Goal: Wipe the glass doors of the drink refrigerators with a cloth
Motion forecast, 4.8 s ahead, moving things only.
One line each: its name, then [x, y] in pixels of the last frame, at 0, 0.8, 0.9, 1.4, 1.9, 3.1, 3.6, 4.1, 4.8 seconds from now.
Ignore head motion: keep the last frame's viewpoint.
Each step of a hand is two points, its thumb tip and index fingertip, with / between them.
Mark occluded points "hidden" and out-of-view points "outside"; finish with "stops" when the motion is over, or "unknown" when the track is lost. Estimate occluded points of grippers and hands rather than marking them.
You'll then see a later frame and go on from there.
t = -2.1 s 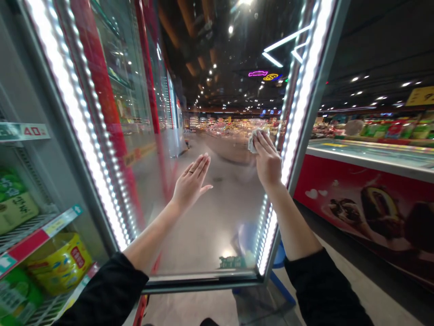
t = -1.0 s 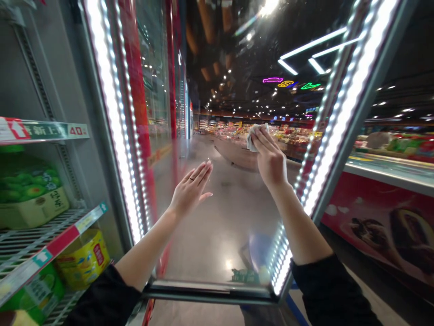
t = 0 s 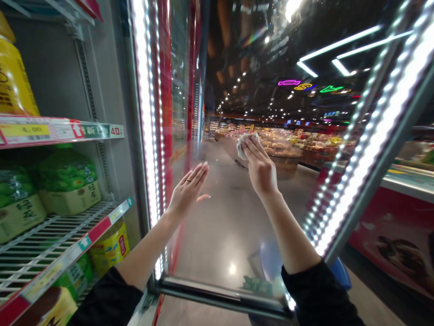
white cleaning cloth: [246, 146] [219, 148] [223, 145] [208, 144] [187, 150] [159, 146] [163, 161] [167, 160] [161, 176]
left hand: [207, 192]/[207, 168] [193, 189]/[188, 165] [189, 189]/[183, 164] [183, 193]/[180, 163] [184, 194]/[180, 164] [182, 194]/[178, 172] [182, 203]/[176, 179] [176, 210]/[173, 184] [168, 216]/[167, 194]
right hand: [250, 155]/[238, 140] [224, 157]/[210, 143] [226, 154]/[214, 139] [214, 155]/[198, 141] [192, 160]/[172, 149] [159, 153]/[149, 147] [163, 167]/[151, 159] [168, 168]/[156, 160] [162, 180]/[153, 173]

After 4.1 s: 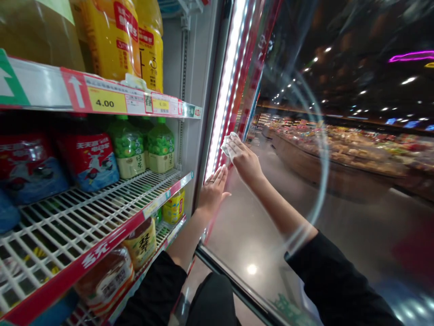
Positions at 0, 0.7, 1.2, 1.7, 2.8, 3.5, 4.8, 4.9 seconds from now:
white cleaning cloth: [230, 146] [221, 160] [238, 153] [260, 159] [327, 175] [394, 184] outside outside
left hand: [225, 194]/[228, 170] [218, 198]/[221, 178] [229, 194]/[232, 173] [239, 190]/[245, 170] [274, 195]/[298, 181] [312, 199]/[354, 186] [338, 238]/[388, 228] [324, 235]/[372, 227]
right hand: [230, 154]/[220, 144] [221, 164]/[214, 156] [241, 160]/[229, 147] [264, 167]/[251, 153] [328, 189]/[316, 169] [383, 202]/[398, 182] outside outside

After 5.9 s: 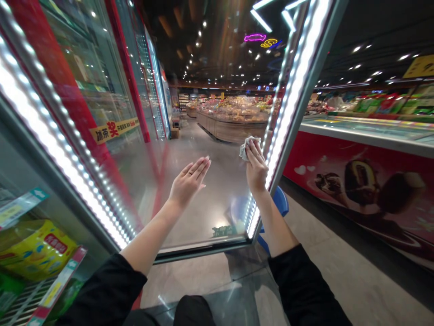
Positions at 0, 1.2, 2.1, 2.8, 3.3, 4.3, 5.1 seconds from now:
white cleaning cloth: [249, 149] [227, 140] [205, 142] [186, 143] [170, 142] [138, 146] [124, 155]
left hand: [199, 182]/[210, 163] [202, 175]/[205, 159] [183, 175]/[177, 160] [170, 175]/[159, 160] [163, 177]/[149, 162] [147, 185]/[123, 170] [150, 201]/[124, 188]
right hand: [250, 156]/[243, 144] [229, 149]/[223, 139] [208, 148]/[198, 138] [192, 151]/[178, 140] [177, 150]/[161, 139] [150, 153]/[125, 143] [137, 161]/[107, 150]

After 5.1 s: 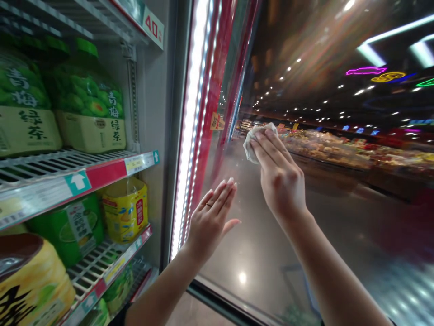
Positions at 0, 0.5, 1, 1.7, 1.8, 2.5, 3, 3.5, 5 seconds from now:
white cleaning cloth: [258, 142] [230, 143] [219, 137] [206, 145] [200, 159] [237, 174] [256, 173] [283, 183] [299, 173]
left hand: [235, 214]/[236, 185] [227, 219]/[221, 189] [226, 218]/[222, 187] [225, 216]/[222, 191] [224, 216]/[222, 191] [230, 229]/[221, 199] [229, 227]/[222, 199] [265, 241]/[260, 208] [282, 241]/[296, 217]
right hand: [262, 156]/[250, 127] [234, 156]/[216, 131] [224, 152]/[202, 128] [211, 159]/[192, 141] [207, 168]/[189, 154] [242, 188]/[222, 170] [260, 186]/[246, 164] [283, 196]/[273, 171] [306, 187]/[286, 166]

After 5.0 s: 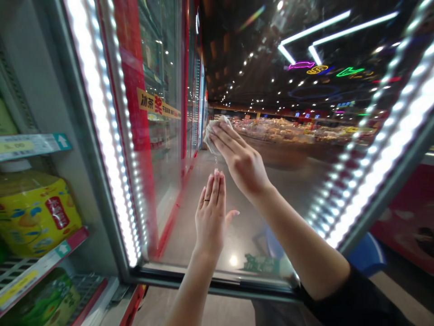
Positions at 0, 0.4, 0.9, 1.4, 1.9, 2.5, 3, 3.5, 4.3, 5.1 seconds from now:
white cleaning cloth: [217, 134] [209, 144] [237, 139] [283, 138] [265, 147] [288, 158] [333, 148] [348, 137] [362, 155] [369, 146]
left hand: [229, 207]/[221, 176] [228, 206]/[222, 174] [234, 210]/[231, 181] [261, 164]/[297, 130] [250, 163]/[281, 146] [287, 178]/[310, 150] [307, 161]/[360, 145] [327, 155]/[387, 132] [340, 169]/[402, 151] [345, 163]/[400, 147]
right hand: [226, 146]/[204, 130] [217, 156]/[196, 138] [244, 154]/[228, 130] [284, 154]/[281, 128] [291, 170]/[310, 142] [292, 192]/[318, 172] [293, 196]/[322, 177] [295, 196]/[332, 178] [303, 201]/[351, 189] [321, 204]/[375, 195]

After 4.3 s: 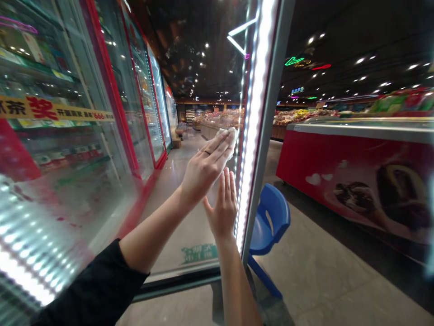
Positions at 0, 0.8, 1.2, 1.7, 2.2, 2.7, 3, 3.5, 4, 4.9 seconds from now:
white cleaning cloth: [228, 141] [234, 132] [238, 148] [232, 146] [222, 150] [195, 155] [221, 168] [238, 162] [216, 158] [152, 160]
left hand: [222, 156]/[245, 134] [226, 150]/[250, 130] [228, 164]/[252, 148] [224, 163]/[246, 146] [214, 167]/[234, 152] [192, 171]/[205, 157] [213, 182]/[229, 169] [232, 178]/[247, 166] [206, 174]/[225, 160] [153, 176]/[156, 161]
right hand: [207, 190]/[227, 173] [221, 190]/[240, 175] [246, 190]/[261, 174] [249, 195]/[257, 177] [238, 196]/[240, 177] [218, 195]/[221, 178] [233, 195]/[237, 177] [246, 194]/[253, 178] [226, 194]/[232, 177] [173, 199]/[175, 183]

